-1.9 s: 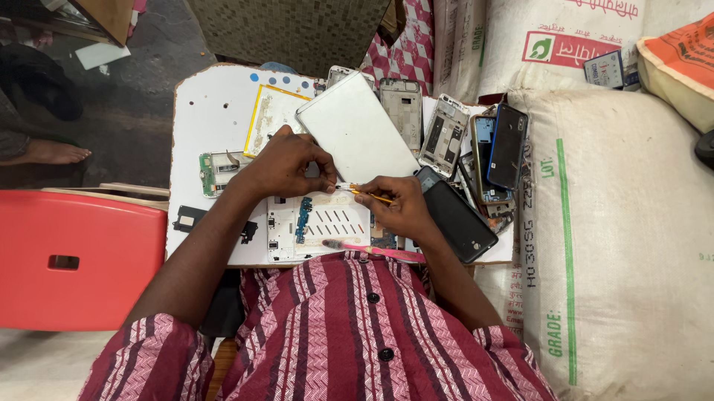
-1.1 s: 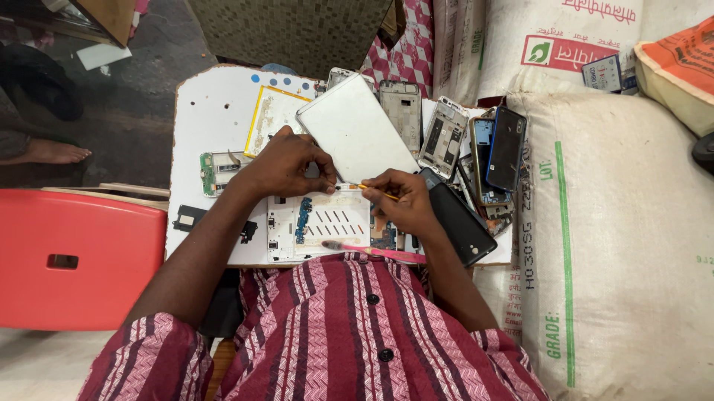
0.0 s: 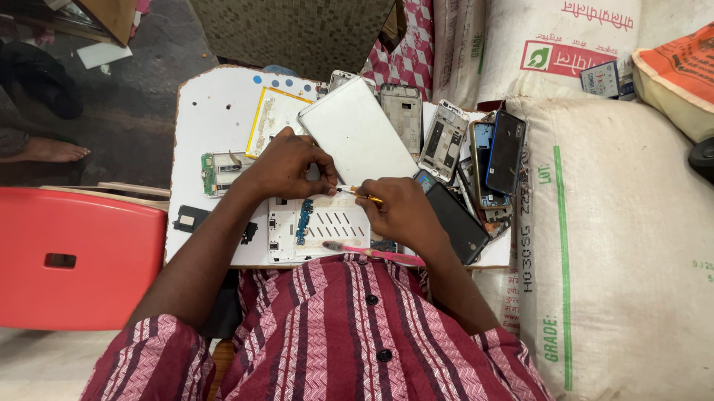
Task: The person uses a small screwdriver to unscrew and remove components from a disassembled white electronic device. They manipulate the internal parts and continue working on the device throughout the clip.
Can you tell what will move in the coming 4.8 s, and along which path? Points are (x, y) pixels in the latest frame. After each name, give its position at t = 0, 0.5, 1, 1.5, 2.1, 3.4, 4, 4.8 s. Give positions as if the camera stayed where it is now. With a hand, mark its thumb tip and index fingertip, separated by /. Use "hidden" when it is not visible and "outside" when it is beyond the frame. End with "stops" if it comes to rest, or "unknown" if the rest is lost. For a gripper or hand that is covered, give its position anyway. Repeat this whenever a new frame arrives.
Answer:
left hand: (330, 195)/(327, 186) (331, 196)/(328, 186) (332, 194)/(330, 183) (329, 195)/(326, 184) (329, 196)/(327, 184) (330, 195)/(327, 184) (329, 196)/(335, 190) (332, 174)/(330, 170)

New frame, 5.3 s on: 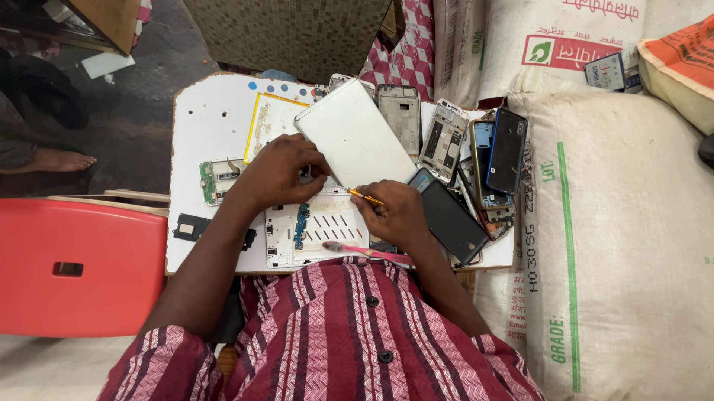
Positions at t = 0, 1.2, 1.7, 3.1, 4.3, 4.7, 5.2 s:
small yellow-orange screwdriver: (363, 196) (330, 199) (319, 198) (337, 201) (340, 193) stops
left hand: (320, 182)/(321, 176) (296, 208)/(294, 193) stops
right hand: (354, 198)/(360, 193) (335, 208)/(326, 198) (330, 209)/(322, 200) (330, 205)/(332, 201) (332, 196)/(336, 193) (332, 202)/(333, 198) (335, 203)/(334, 196)

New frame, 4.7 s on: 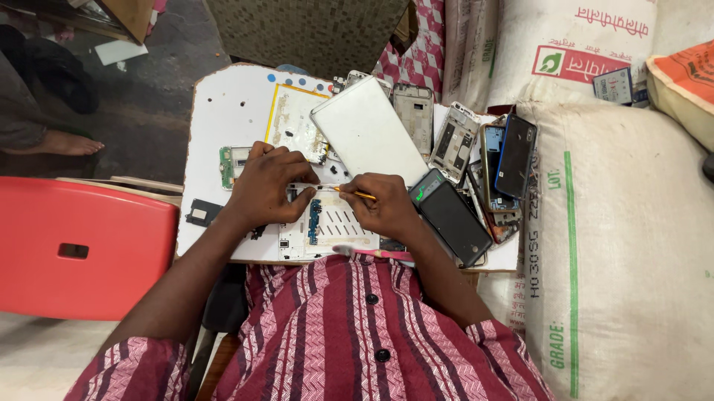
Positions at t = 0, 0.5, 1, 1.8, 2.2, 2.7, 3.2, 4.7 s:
right hand: (345, 195)/(346, 191) (347, 196)/(347, 189) (346, 196)/(348, 189) (348, 194)/(349, 189) (349, 195)/(350, 190) (348, 196)/(345, 191) (323, 195)/(309, 182) (333, 201)/(338, 194)

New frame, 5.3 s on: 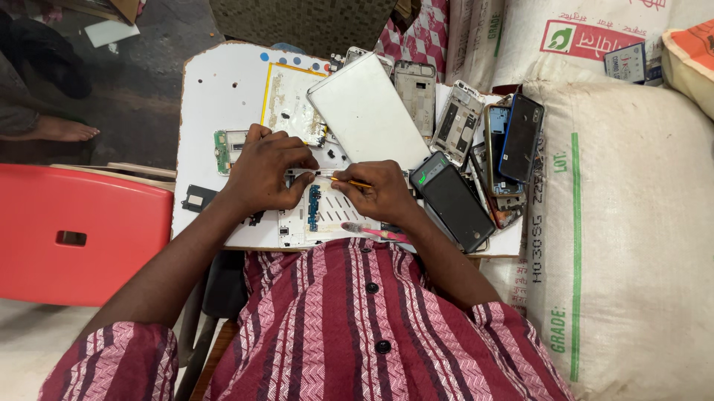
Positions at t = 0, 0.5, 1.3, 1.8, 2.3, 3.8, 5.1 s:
small yellow-orange screwdriver: (349, 182) (350, 182) (351, 177) (333, 172) (332, 175) hidden (342, 176)

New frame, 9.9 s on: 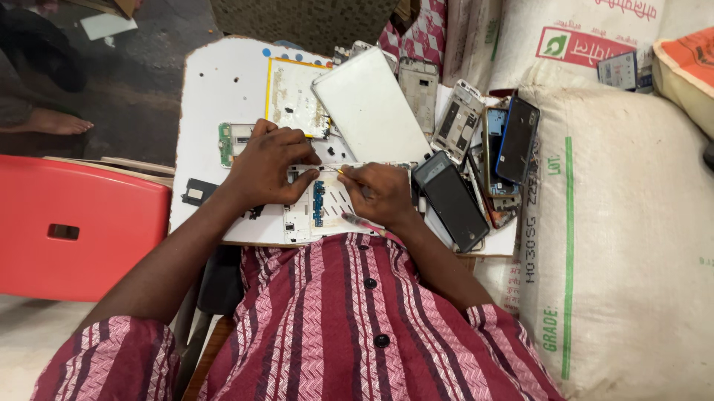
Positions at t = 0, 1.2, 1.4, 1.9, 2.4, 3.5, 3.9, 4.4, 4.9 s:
right hand: (342, 179)/(344, 173) (337, 187)/(341, 182) (342, 180)/(344, 174) (341, 179)/(344, 173) (339, 179)/(345, 175) (337, 184)/(342, 180) (341, 181)/(347, 175) (341, 176)/(348, 169) (337, 194)/(344, 185)

